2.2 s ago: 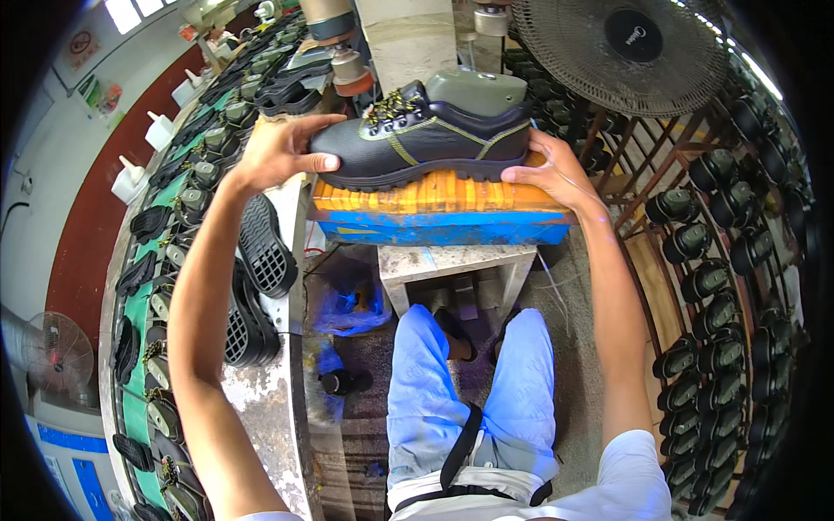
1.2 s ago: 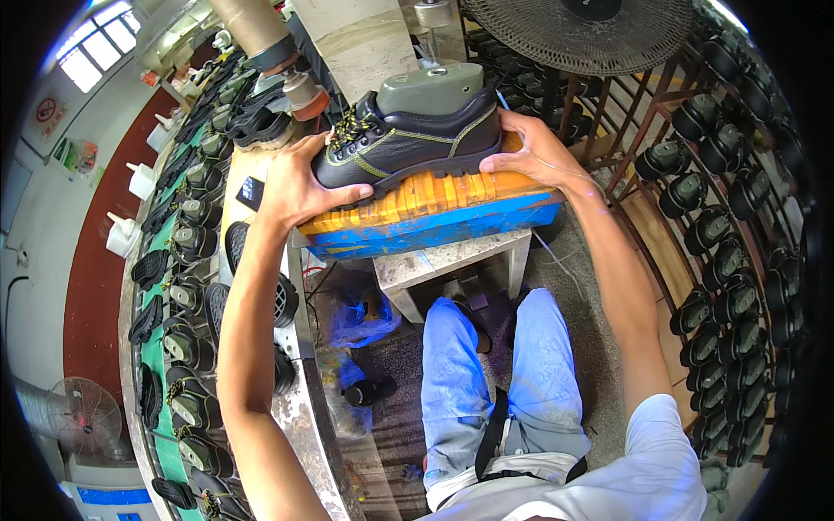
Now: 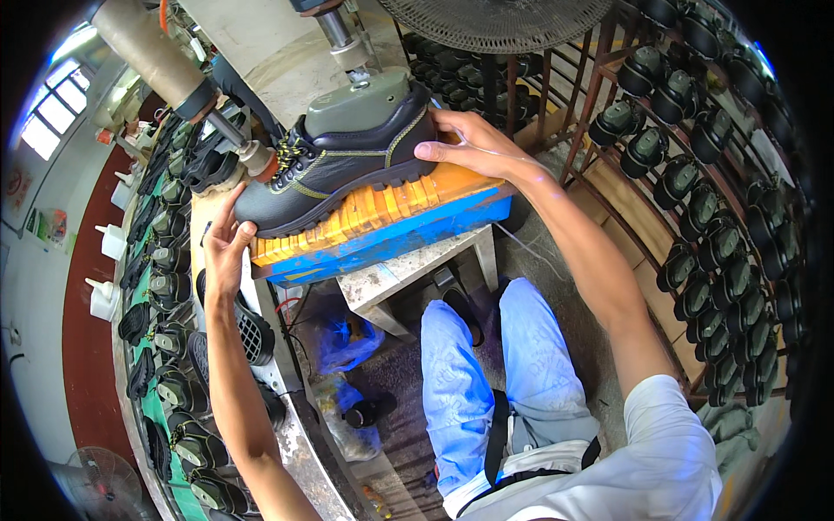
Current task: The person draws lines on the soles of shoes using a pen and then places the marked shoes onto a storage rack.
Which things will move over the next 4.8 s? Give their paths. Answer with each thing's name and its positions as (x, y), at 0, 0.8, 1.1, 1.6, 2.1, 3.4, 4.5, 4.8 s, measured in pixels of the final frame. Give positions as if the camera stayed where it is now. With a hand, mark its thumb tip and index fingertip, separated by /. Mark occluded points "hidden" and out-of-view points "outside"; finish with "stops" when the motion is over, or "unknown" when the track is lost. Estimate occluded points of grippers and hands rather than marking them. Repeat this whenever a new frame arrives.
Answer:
black shoe on green last: (339, 156) (343, 194) (362, 159) stops
black rubber sole: (349, 193) (369, 256) (380, 198) stops
blue marking pen on tether: (438, 104) (520, 218) (555, 239) (483, 255) (456, 306) (450, 230) (428, 196) (482, 185)
orange and blue turntable block: (384, 224) (394, 231) (410, 249) (405, 225) (401, 273) (402, 224) (402, 213) (397, 207)
left hand: (256, 221)/(242, 184) (338, 289)/(289, 271) (476, 308)/(476, 275) (534, 264)/(533, 230) (417, 328)/(418, 311) (323, 240)/(286, 222) (260, 264)/(267, 243) (256, 247)/(265, 231)
right hand: (417, 153)/(407, 128) (524, 210)/(512, 206) (560, 243)/(524, 225) (488, 254)/(462, 238) (455, 309)/(430, 289) (453, 235)/(428, 222) (427, 200)/(407, 185) (474, 186)/(459, 170)

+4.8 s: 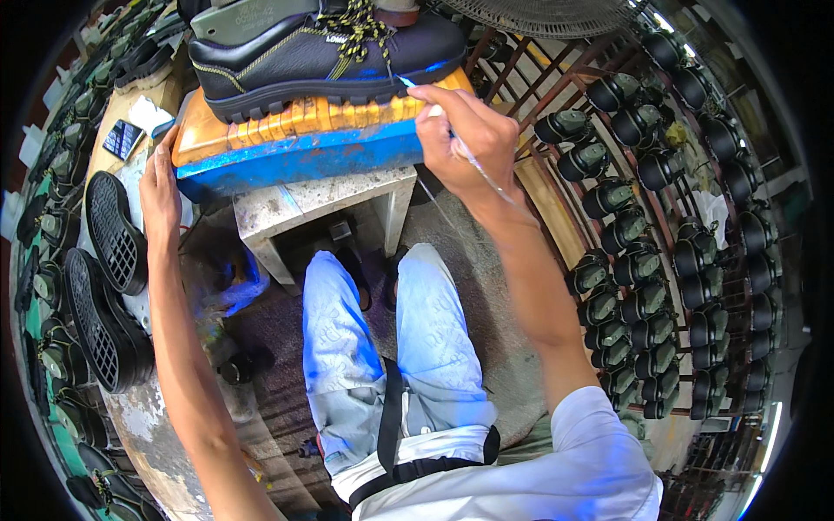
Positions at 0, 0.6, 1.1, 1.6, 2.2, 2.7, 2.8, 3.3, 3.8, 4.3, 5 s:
black shoe on green last: (326, 52) (326, 52) (303, 34) (381, 8) (652, 257) (703, 203) (703, 203) (703, 203) hidden hidden hidden
black shoe on green last: hidden (643, 125) (643, 125) (643, 125) (643, 125) (643, 125) (646, 128) (626, 147) (323, 161) (265, 44) (270, 44)
black rubber sole: (326, 94) (326, 94) (276, 95) (358, 66) (284, 71) (284, 71) (284, 71) (284, 71) (284, 71) (292, 87) (267, 94)
blue marking pen on tether: (437, 115) (425, 177) (392, 54) (435, 46) hidden hidden hidden hidden (497, 108) (418, 48) hidden
orange and blue turntable block: (319, 137) (306, 128) (293, 133) (293, 133) (308, 123) (291, 135) (299, 132) (276, 143) (300, 138) stops
left hand: (159, 145)/(174, 131) (201, 216)/(193, 192) (262, 79)/(237, 16) (339, 53)/outside (527, 159)/(572, 143) (457, 134)/(464, 115) (461, 136)/(468, 117) (465, 122)/(478, 94) (208, 196)/(149, 81) (186, 126)/(158, 57) (179, 101)/(185, 46)
right hand: (427, 115)/(417, 92) (429, 135)/(403, 103) (316, 108)/(370, 67) (366, 85)/(384, 54) (599, 291)/(581, 271) (634, 172)/(590, 174) (644, 140)/(603, 138) (608, 180)/(581, 169) (494, 125)/(467, 101) (367, 93)/(383, 43) (373, 92)/(379, 52)

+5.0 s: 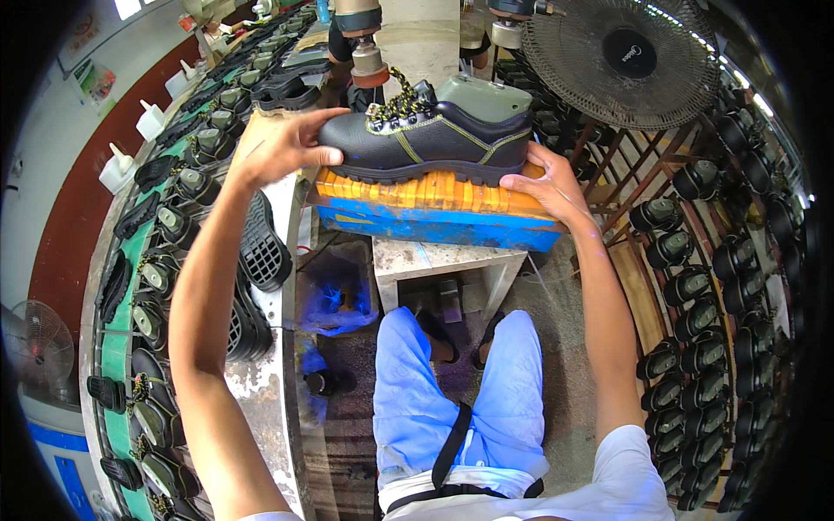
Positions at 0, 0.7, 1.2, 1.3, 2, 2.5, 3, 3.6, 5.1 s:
black shoe on green last: (427, 130) (433, 131) (432, 135) (430, 136) (422, 158) (479, 190) stops
black rubber sole: (424, 172) (429, 171) (431, 170) (429, 170) (434, 198) (459, 231) stops
blue marking pen on tether: hidden hidden hidden hidden (590, 211) (544, 285) (567, 273) (436, 235) (462, 203)
orange and blue turntable block: (437, 208) (437, 208) (437, 208) (437, 208) (448, 216) (459, 225) (459, 232) (436, 218) (447, 206)
left hand: (347, 156)/(347, 106) (353, 158)/(354, 113) (341, 150)/(341, 114) (339, 151)/(339, 116) (357, 205)/(336, 172) (561, 306)/(570, 268) (542, 305)/(548, 274) (338, 254)/(332, 232) (325, 213)/(326, 194)
right hand: (502, 182)/(507, 144) (509, 173)/(514, 134) (509, 160)/(507, 135) (508, 161)/(507, 136) (592, 219)/(586, 187) (548, 288)/(530, 265) (566, 273)/(549, 256) (429, 236)/(415, 221) (458, 203)/(445, 188)

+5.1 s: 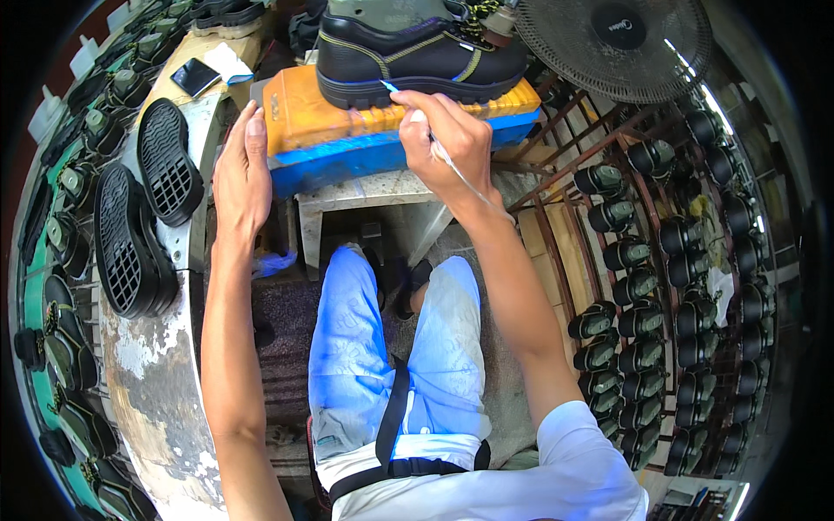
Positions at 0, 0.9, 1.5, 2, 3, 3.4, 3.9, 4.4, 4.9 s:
black shoe on green last: (417, 55) (417, 55) (407, 55) (449, 27) (661, 193) (674, 199) (674, 199) hidden hidden
black shoe on green last: hidden hidden (642, 230) (642, 230) (642, 230) (618, 218) (583, 244) (393, 108) (364, 39)
black rubber sole: (417, 94) (417, 94) (391, 82) (437, 75) (457, 68) (457, 68) (457, 68) (457, 68) (399, 83)
blue marking pen on tether: (420, 117) (585, 150) (500, 104) hidden hidden hidden hidden (573, 106) hidden
orange and blue turntable block: (391, 130) (387, 131) (406, 134) (406, 134) (370, 124) (368, 117) (363, 129) (375, 136) (375, 136)
left hand: (251, 120)/(255, 105) (243, 89)/(253, 77) (374, 104)/(353, 47) (435, 62)/outside (531, 167)/(535, 151) (526, 172)/(525, 153) (540, 169)/(561, 144) (295, 119)/outside (286, 79)/(278, 8)
right hand: (415, 117)/(402, 98) (579, 147)/(568, 124) (418, 135)/(472, 99) (423, 100)/(454, 71) (666, 202)/(637, 193) (608, 221)/(587, 219) (568, 285)/(553, 278) (547, 124)/(530, 92) (453, 111)/(469, 67)

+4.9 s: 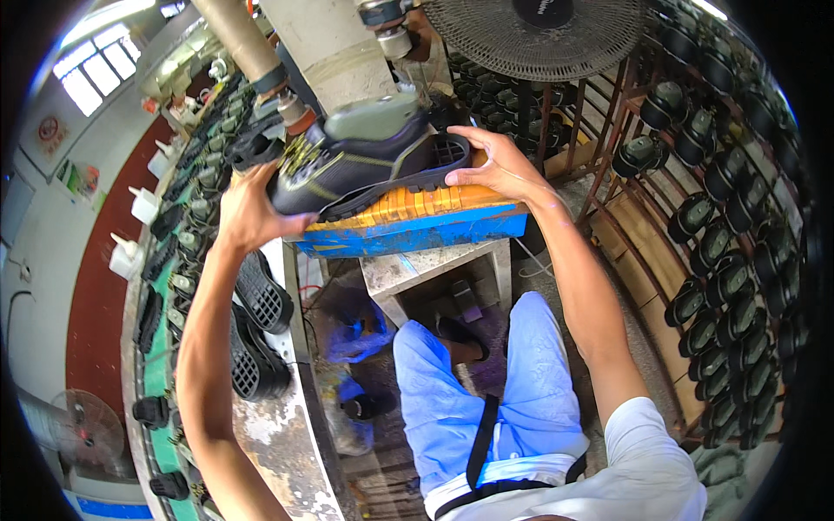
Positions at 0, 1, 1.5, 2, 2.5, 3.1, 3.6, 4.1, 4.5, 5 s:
black shoe on green last: (354, 156) (371, 155) (370, 153) (371, 160) (393, 153) stops
black rubber sole: (395, 182) (380, 188) (382, 187) (381, 189) (415, 185) stops
blue marking pen on tether: hidden hidden hidden hidden (533, 210) (508, 235) (421, 273) (424, 201) (468, 217) (413, 218)
orange and blue turntable block: (414, 219) (414, 219) (414, 219) (414, 219) (417, 261) (435, 222) (399, 268) (402, 223) (414, 223) (400, 231)
left hand: (312, 218)/(279, 164) (308, 205)/(299, 153) (308, 207)/(293, 164) (305, 213)/(292, 173) (431, 298)/(411, 271) (554, 263)/(552, 222) (372, 306)/(370, 296) (349, 248)/(286, 234) (341, 211)/(307, 194) (301, 269)/(311, 251)
right hand: (449, 183)/(448, 132) (452, 172)/(445, 132) (451, 152)/(445, 121) (450, 153)/(446, 130) (548, 236)/(524, 211) (507, 240)/(493, 224) (419, 269)/(399, 261) (427, 203)/(410, 191) (474, 223)/(456, 208) (415, 221)/(400, 212)

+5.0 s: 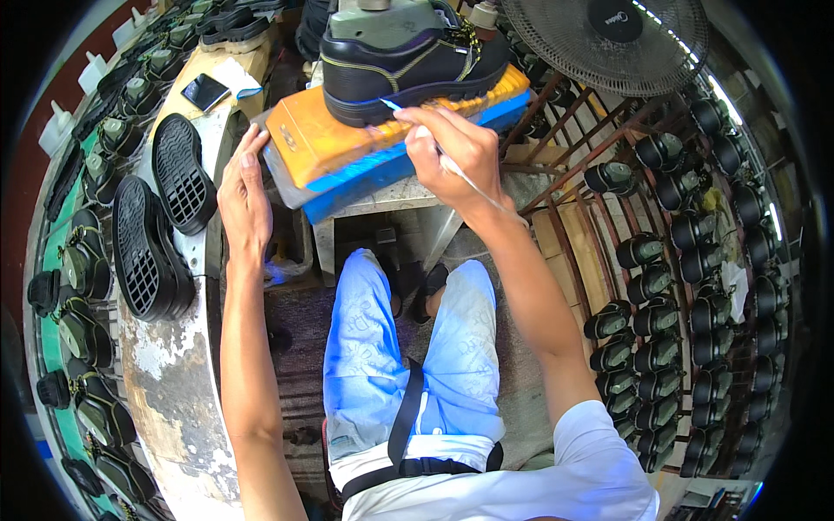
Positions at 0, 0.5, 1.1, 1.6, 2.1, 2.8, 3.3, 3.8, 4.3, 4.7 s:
black shoe on green last: (410, 63) (410, 63) (410, 63) (424, 45) (595, 133) (644, 222) (643, 220) (643, 220) (643, 220) hidden
black shoe on green last: hidden hidden hidden (659, 287) (659, 287) (659, 287) (657, 284) (617, 290) (309, 23) (393, 49)
black rubber sole: (417, 98) (417, 98) (417, 98) (384, 86) (379, 83) (373, 80) (373, 80) (373, 80) (391, 78) (398, 97)
blue marking pen on tether: (420, 129) (506, 129) (518, 136) hidden hidden hidden hidden hidden (509, 72) hidden
orange and blue turntable block: (391, 141) (413, 138) (435, 134) (513, 165) (513, 165) (442, 137) (428, 140) (402, 133) stops
left hand: (252, 150)/(267, 135) (259, 110)/(267, 104) (298, 191)/(290, 165) (394, 74)/(370, 15) (558, 139)/(605, 91) (534, 177)/(544, 158) (537, 172)/(540, 155) (544, 233)/(609, 215) (253, 108)/(222, 28) (314, 92)/(305, 25)
right hand: (419, 133)/(408, 116) (505, 133)/(497, 114) (499, 152)/(483, 128) (440, 114)/(466, 84) (580, 191)/(548, 145) (625, 225)/(607, 219) (650, 293)/(634, 287) (582, 363)/(569, 335) (461, 103)/(478, 64) (460, 115)/(469, 70)

